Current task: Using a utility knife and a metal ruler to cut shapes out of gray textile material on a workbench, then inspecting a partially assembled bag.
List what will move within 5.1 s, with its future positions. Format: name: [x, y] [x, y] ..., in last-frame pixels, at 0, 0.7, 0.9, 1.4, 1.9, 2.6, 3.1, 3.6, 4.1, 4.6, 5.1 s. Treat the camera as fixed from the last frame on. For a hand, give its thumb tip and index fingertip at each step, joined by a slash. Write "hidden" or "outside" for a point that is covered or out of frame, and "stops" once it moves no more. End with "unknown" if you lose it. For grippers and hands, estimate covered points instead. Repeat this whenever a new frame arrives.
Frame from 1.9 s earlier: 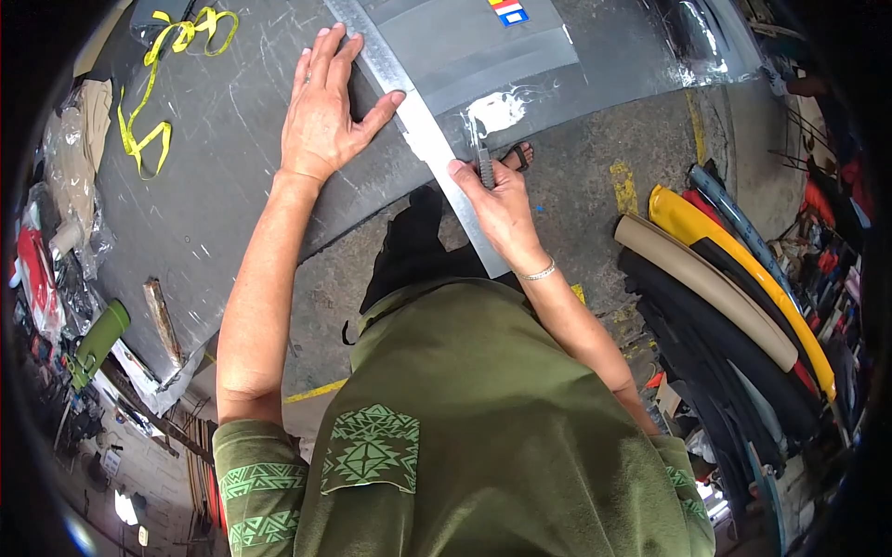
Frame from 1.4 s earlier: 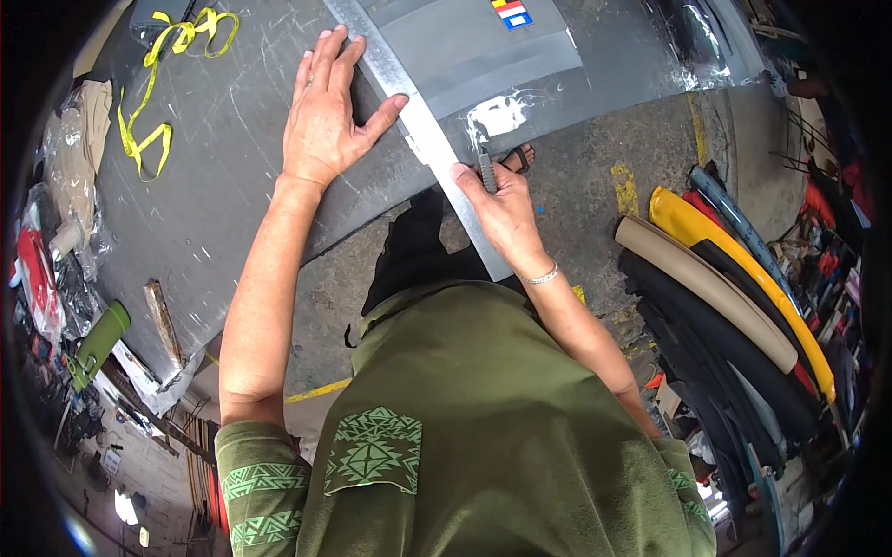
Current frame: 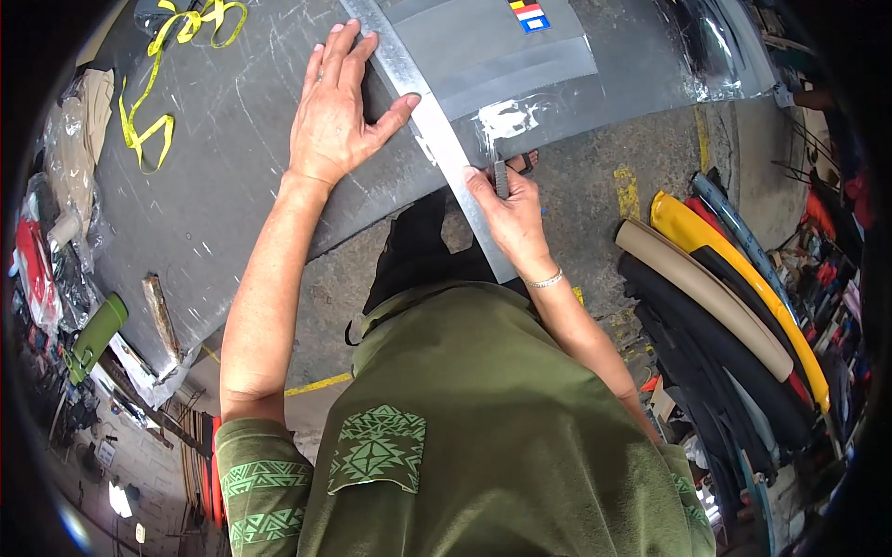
utility knife: [500, 175] [501, 173] [501, 173] [502, 172] [501, 171] [520, 189] [496, 161] stops
right hand: [470, 174]/[473, 181] [471, 172]/[474, 184] [471, 173]/[472, 183] [473, 173]/[472, 181] [473, 171]/[474, 172] [500, 185]/[511, 187] [470, 173]/[470, 183] [469, 171]/[471, 181] [470, 171]/[471, 181] [470, 171]/[471, 180] [473, 175]/[476, 187]

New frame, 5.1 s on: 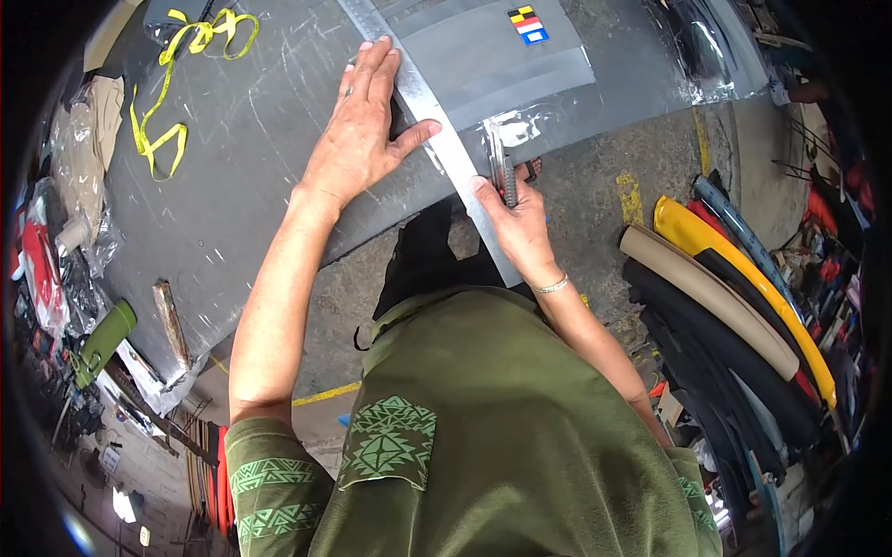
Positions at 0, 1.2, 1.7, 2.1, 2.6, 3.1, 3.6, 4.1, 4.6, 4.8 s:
utility knife: [505, 173] [480, 152] [475, 153] [474, 153] [473, 150] [472, 150] [486, 150] [569, 89] [446, 83] [442, 85]
right hand: [479, 184]/[482, 195] [503, 187]/[503, 129] [493, 195]/[487, 132] [499, 191]/[484, 131] [494, 192]/[483, 131] [502, 192]/[480, 129] [502, 179]/[489, 122] [528, 105]/[525, 91] outside outside

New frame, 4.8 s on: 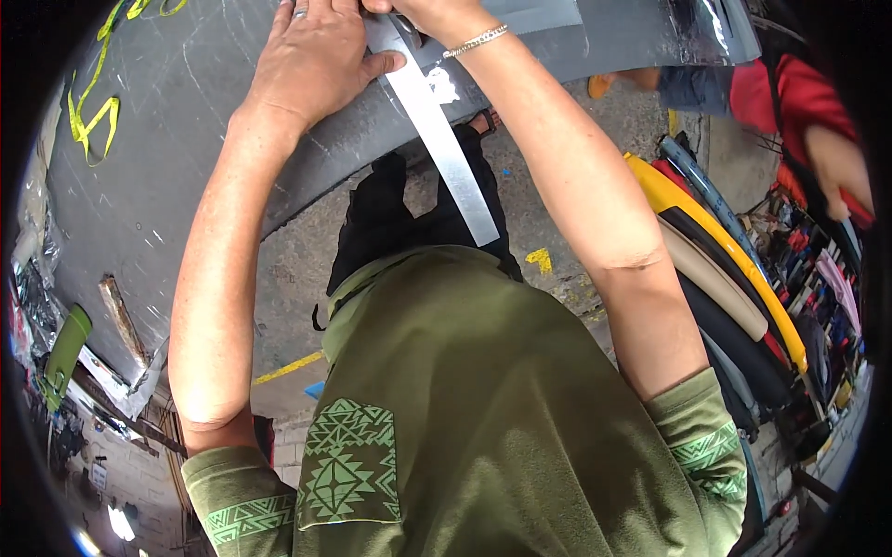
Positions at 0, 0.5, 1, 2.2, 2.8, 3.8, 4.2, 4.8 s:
long metal ruler: [400, 68] [403, 68] [406, 68] [442, 42] [437, 28] outside [566, 3] [524, 16]
utility knife: [404, 21] [407, 28] [411, 30] outside hidden [551, 161] [601, 184] [573, 189]
gray fabric panel with flag patch: [537, 11] [537, 11] [537, 11] [537, 11] [537, 11] outside [448, 57] [499, 15]
left hand: [391, 58]/outside [393, 61]/outside [392, 59]/outside [439, 45]/outside [452, 35]/outside [378, 52]/outside [394, 56]/outside [410, 35]/outside

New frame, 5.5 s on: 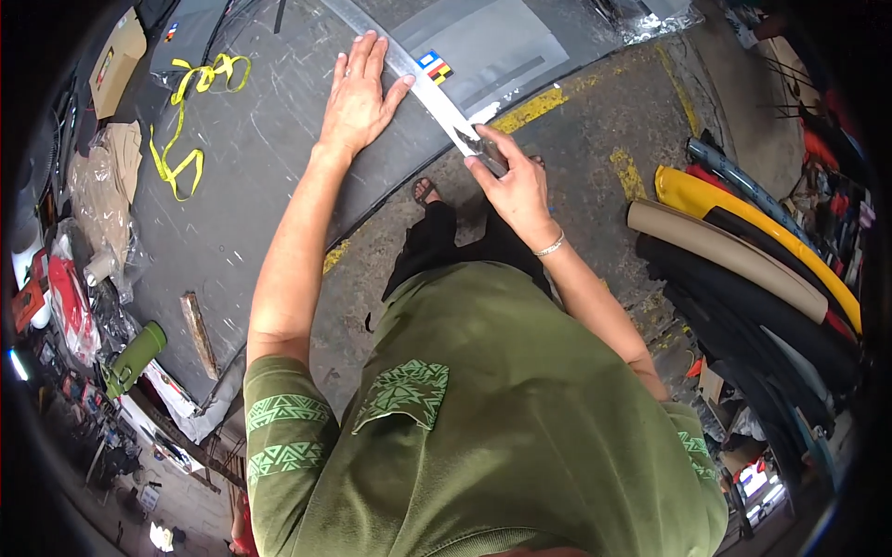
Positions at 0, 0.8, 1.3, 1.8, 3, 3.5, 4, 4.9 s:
long metal ruler: [413, 75] [422, 85] stops
left hand: [412, 76]/[384, 38] [432, 112]/[385, 41] [430, 114]/[382, 40] unknown

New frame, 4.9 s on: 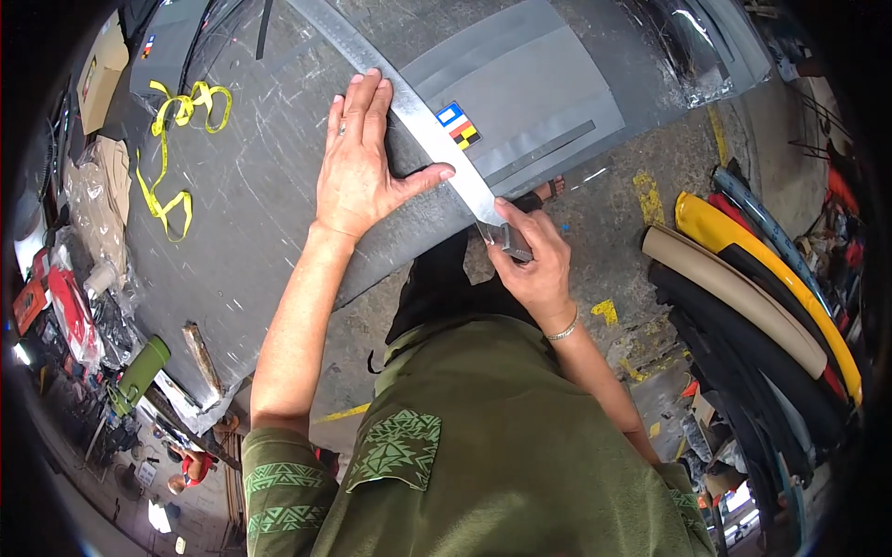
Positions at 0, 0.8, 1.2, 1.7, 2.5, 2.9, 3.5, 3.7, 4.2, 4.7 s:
utility knife: [509, 241] [510, 243] [510, 242] [510, 235] [512, 233] [516, 236] [519, 161] [457, 119] [443, 113] [444, 114]
left hand: [456, 176]/[391, 81] [457, 177]/[391, 84] [456, 177]/[392, 83] [360, 116]/[391, 73] [448, 150]/[406, 89] [456, 155]/[408, 94] [454, 154]/[414, 93] [453, 154]/[416, 94] stops
right hand: [500, 244]/[506, 199] [505, 245]/[506, 203] [499, 245]/[506, 200] [500, 235]/[507, 197] [500, 234]/[509, 197] [503, 236]/[511, 199] [529, 198]/[536, 146] [487, 156]/[472, 100] [473, 149]/[450, 89] [471, 149]/[448, 93]

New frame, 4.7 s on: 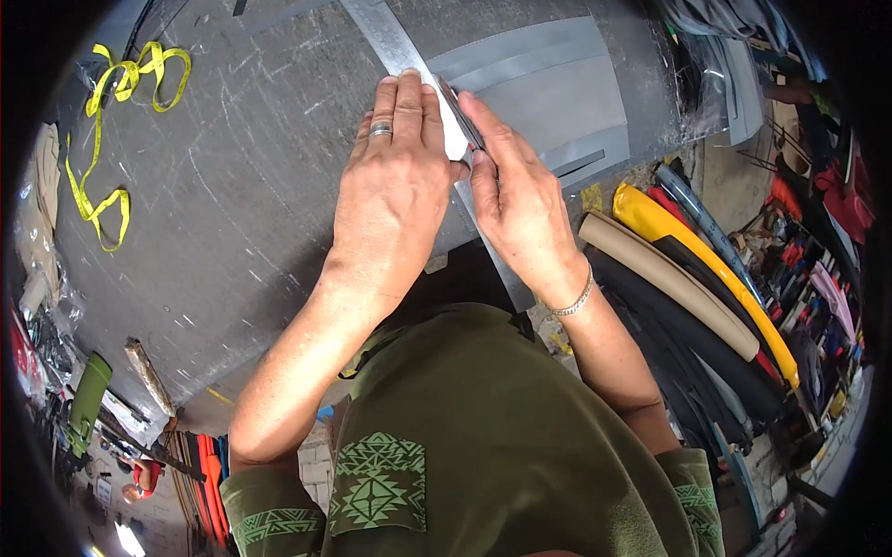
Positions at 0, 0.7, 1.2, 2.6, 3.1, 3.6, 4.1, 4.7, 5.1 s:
utility knife: [461, 117] [460, 116] [467, 117] [414, 40] [420, 47] [425, 51] [425, 52] [426, 53] [565, 61]
right hand: [483, 160]/[474, 95] [494, 159]/[471, 95] [498, 155]/[478, 89] outside outside outside outside outside [475, 100]/[531, 70]

